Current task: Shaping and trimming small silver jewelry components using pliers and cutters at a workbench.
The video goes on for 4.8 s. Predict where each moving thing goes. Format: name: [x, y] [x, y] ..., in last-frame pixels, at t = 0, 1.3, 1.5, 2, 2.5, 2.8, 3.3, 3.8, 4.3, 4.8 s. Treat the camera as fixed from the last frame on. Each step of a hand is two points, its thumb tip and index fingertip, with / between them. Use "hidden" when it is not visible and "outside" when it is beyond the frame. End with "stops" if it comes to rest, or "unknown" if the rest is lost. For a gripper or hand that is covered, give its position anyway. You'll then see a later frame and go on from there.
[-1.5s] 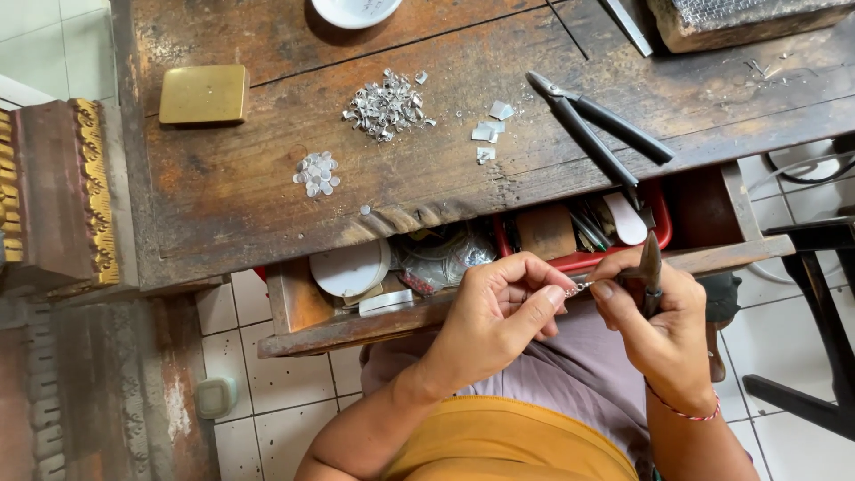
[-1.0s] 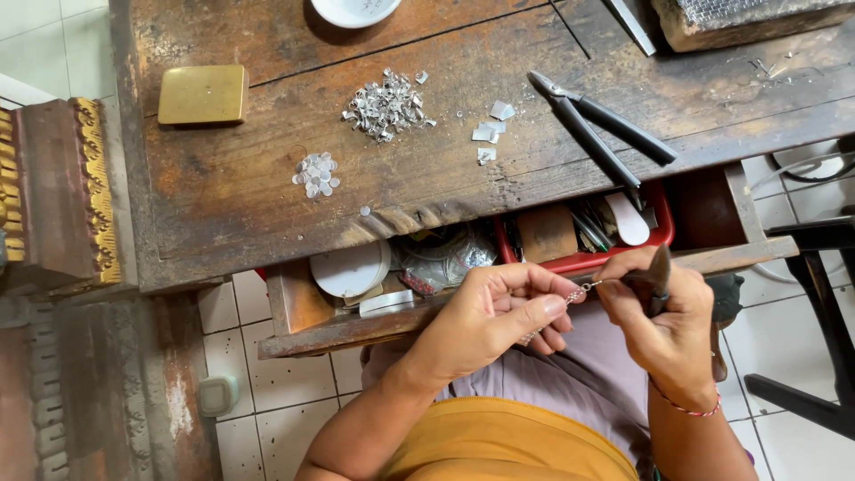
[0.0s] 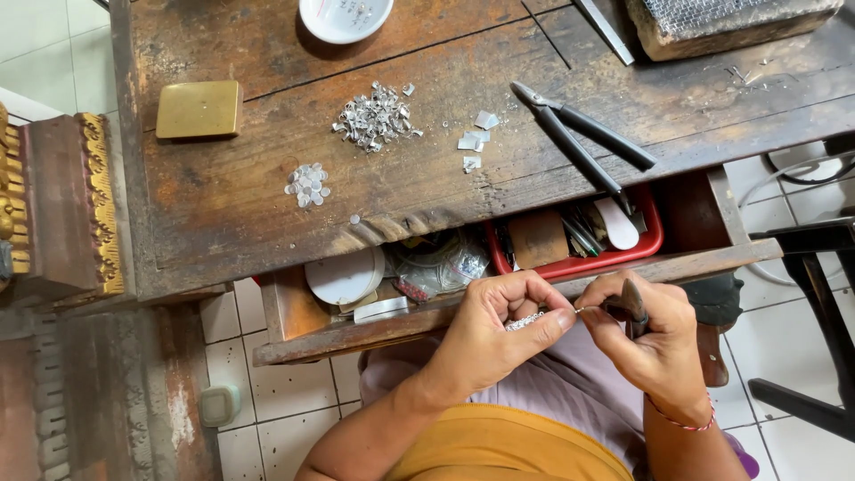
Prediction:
woven silver chain bracelet: [526, 321] [486, 299] [485, 293] [484, 302] [499, 279] [501, 281] [509, 266] [487, 264] [512, 263] [529, 268]
long-nose pliers with black handles: [632, 309] [609, 275] [610, 270] [607, 269] [588, 251] [578, 248] [581, 244] [581, 241] [585, 242] [618, 229]
left hand: [571, 315]/[564, 320] [507, 256]/[517, 269] [500, 249]/[511, 261] [511, 262]/[517, 261] [527, 265]/[527, 262] [528, 259]/[526, 264] [525, 261]/[524, 262] [521, 247]/[525, 258] [528, 250]/[526, 269] [526, 272]/[541, 260]
right hand: [593, 307]/[588, 315] [569, 269]/[565, 264] [569, 265]/[565, 262] [569, 265]/[564, 261] [547, 260]/[549, 261] [544, 259]/[549, 268] [544, 256]/[546, 265] [544, 258]/[544, 242] [544, 258]/[546, 256] [575, 237]/[572, 249]

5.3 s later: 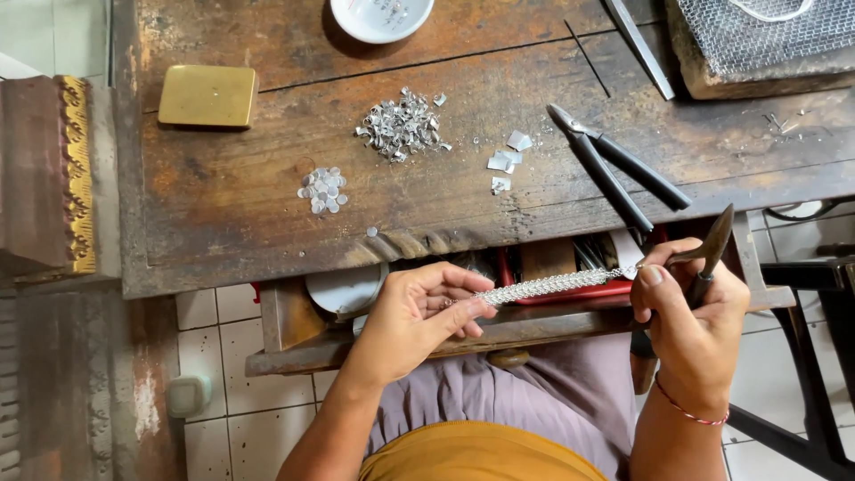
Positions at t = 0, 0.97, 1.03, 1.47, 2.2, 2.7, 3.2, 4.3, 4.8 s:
woven silver chain bracelet: [548, 285] [549, 293] [544, 291] [518, 295] [457, 289] [216, 60] outside outside outside
long-nose pliers with black handles: [705, 263] [720, 284] [715, 281] [696, 289] [640, 279] [575, 324] [578, 324] [624, 327] [639, 342]
left hand: [484, 304]/[489, 293] [473, 308]/[478, 294] [469, 306]/[475, 293] [447, 308]/[449, 282] [362, 289]/[366, 304] unknown
right hand: [647, 263]/[646, 274] [648, 284]/[651, 292] [640, 284]/[644, 289] [611, 282]/[624, 277] [560, 292]/[566, 298] [512, 336]/[507, 319] [521, 332]/[517, 322] [615, 338]/[562, 349] [645, 364]/[609, 385]

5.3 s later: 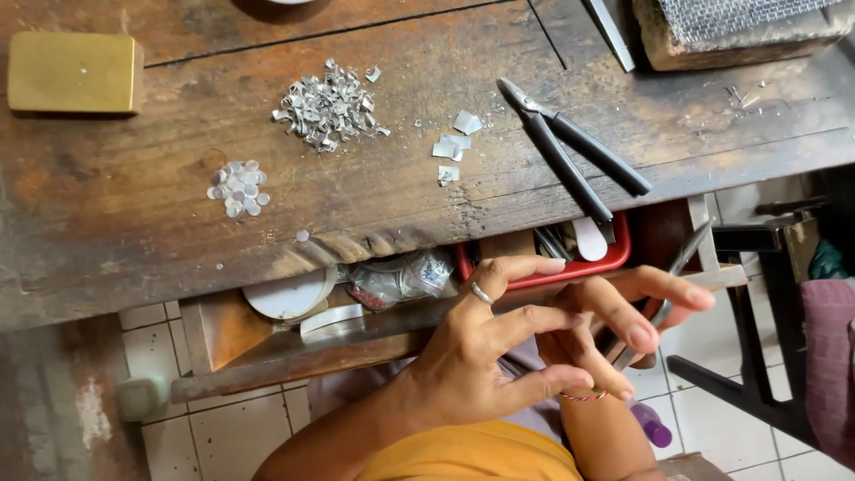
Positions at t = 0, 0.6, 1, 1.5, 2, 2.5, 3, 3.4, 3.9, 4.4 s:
long-nose pliers with black handles: [660, 302] [726, 312] [655, 104] [683, 143] stops
left hand: [586, 377]/[578, 317] [568, 375]/[570, 293] [565, 364]/[574, 327] [495, 326]/[499, 292] [520, 316]/[545, 306] [516, 326]/[528, 310] [449, 122]/[420, 122] [450, 181]/[438, 165] [455, 164]/[462, 138] [449, 157]/[446, 161]
right hand: [693, 307]/[704, 305] [745, 352]/[694, 264] [644, 128]/[657, 63] [500, 317]/[511, 320] [513, 320]/[533, 332] [511, 311]/[535, 325] [494, 306]/[491, 288] [564, 160]/[583, 145] [551, 143]/[570, 151] [553, 146]/[575, 155]

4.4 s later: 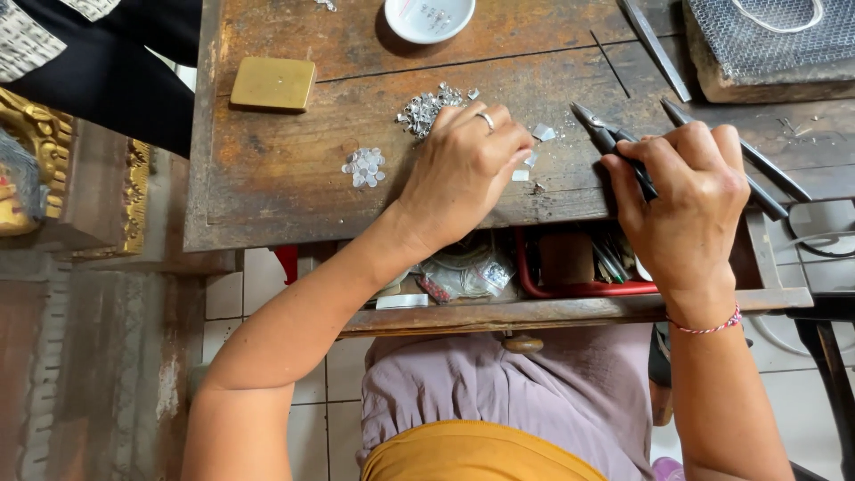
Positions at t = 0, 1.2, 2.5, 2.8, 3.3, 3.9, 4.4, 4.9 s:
short-jaw cutters with black handles: [624, 154] [619, 149] [596, 264] [604, 268] [576, 347] [564, 332] [565, 326] [567, 308]
small silver sheet piece: hidden hidden [550, 264] [555, 272] [564, 286] [559, 279] [558, 261] [551, 248]
left hand: [522, 151]/[521, 150] [521, 189]/[514, 195] [541, 260]/[547, 246] [562, 270]/[564, 280] [552, 285]/[554, 294] [550, 280]/[538, 297] [547, 261]/[538, 279] [543, 247]/[531, 265]
right hand: [608, 147]/[627, 155] [598, 143]/[630, 154] [562, 262]/[563, 271] [565, 267]/[559, 281] [547, 365]/[546, 345] [538, 349]/[525, 324] [544, 347]/[550, 283] [538, 326]/[531, 267]

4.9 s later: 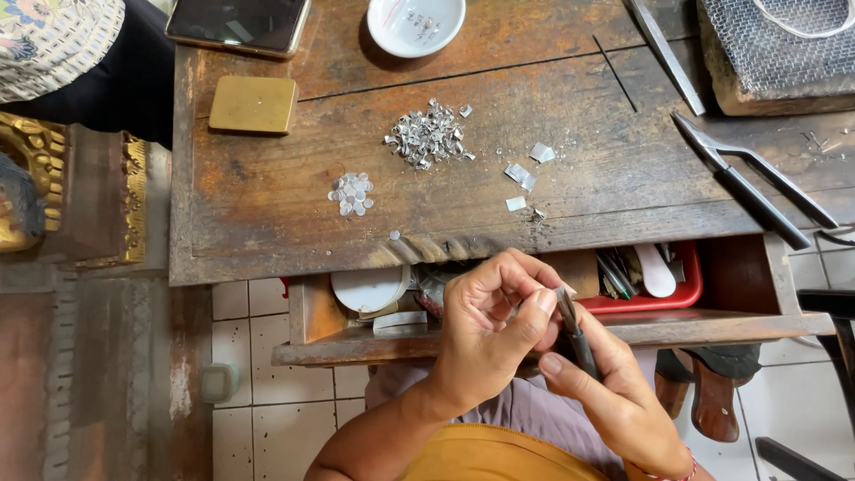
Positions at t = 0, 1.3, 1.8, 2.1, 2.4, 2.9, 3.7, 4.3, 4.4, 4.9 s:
short-jaw cutters with black handles: [577, 341] [570, 354] [568, 356] [569, 354] [574, 352] [569, 360] [572, 361] stops
small silver sheet piece: [558, 294] [545, 306] [548, 309] [546, 306] [551, 306] [545, 314] [549, 313] [546, 319] stops
left hand: [550, 293]/[538, 311] [541, 301]/[526, 316] [544, 305]/[528, 321] [541, 302]/[530, 316] [549, 310]/[540, 323] [544, 317]/[533, 329] [550, 315]/[538, 329] [546, 321]/[533, 336] stops
right hand: [546, 361]/[538, 295] [543, 381]/[535, 365] [539, 381]/[527, 351] [543, 386]/[535, 367] [544, 380]/[540, 359] [541, 384]/[526, 322] [547, 386]/[545, 378] [543, 386]/[529, 356] [541, 384]/[535, 374] [545, 391]/[547, 391]

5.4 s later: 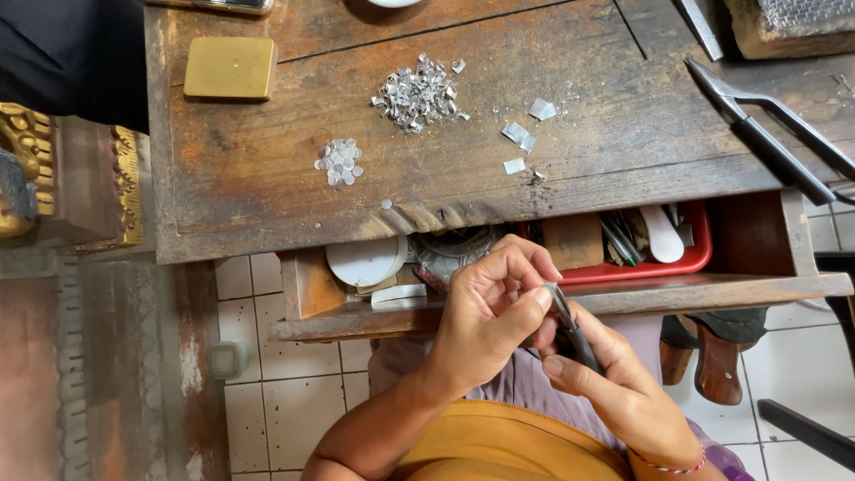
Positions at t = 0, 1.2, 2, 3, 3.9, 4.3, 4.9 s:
small silver sheet piece: [550, 287] [543, 287] [533, 299] [542, 298] [537, 292] stops
left hand: [548, 291]/[534, 306] [542, 290]/[527, 303] [530, 301]/[516, 314] [540, 301]/[528, 313] [535, 294]/[523, 304] stops

